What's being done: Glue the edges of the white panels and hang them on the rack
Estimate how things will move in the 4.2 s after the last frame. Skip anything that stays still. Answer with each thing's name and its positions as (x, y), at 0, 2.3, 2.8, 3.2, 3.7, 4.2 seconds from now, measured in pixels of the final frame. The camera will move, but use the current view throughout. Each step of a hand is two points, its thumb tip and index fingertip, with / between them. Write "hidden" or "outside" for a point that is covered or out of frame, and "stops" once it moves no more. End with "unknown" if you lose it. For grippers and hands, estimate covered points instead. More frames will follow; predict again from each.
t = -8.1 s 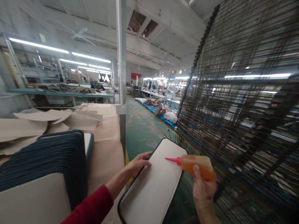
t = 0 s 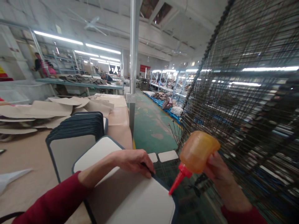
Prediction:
glue squeeze bottle with red nozzle: (196, 154) hidden hidden (230, 176) (234, 179) (227, 173)
white panel with dark blue trim: (122, 188) (140, 187) (140, 181) (138, 178) stops
left hand: (156, 179)/(154, 183) (161, 158)/(154, 161) (158, 153)/(154, 157) (156, 151)/(152, 154) (153, 147)/(151, 151) (150, 145)/(148, 148)

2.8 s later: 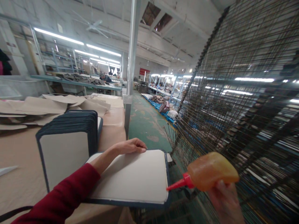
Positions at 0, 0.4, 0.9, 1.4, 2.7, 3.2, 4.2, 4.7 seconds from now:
glue squeeze bottle with red nozzle: hidden (212, 173) (216, 177) (210, 171) (203, 161) (199, 162) (195, 164) (196, 167)
white panel with dark blue trim: (128, 177) (127, 175) (127, 177) (126, 175) (130, 172) (131, 173) (136, 172) (140, 170)
left hand: (148, 151)/(144, 155) (146, 149)/(143, 153) (143, 145)/(142, 150) (141, 144)/(139, 148) (142, 141)/(138, 145) (143, 141)/(140, 144) (146, 138)/(142, 139) (147, 135)/(143, 137)

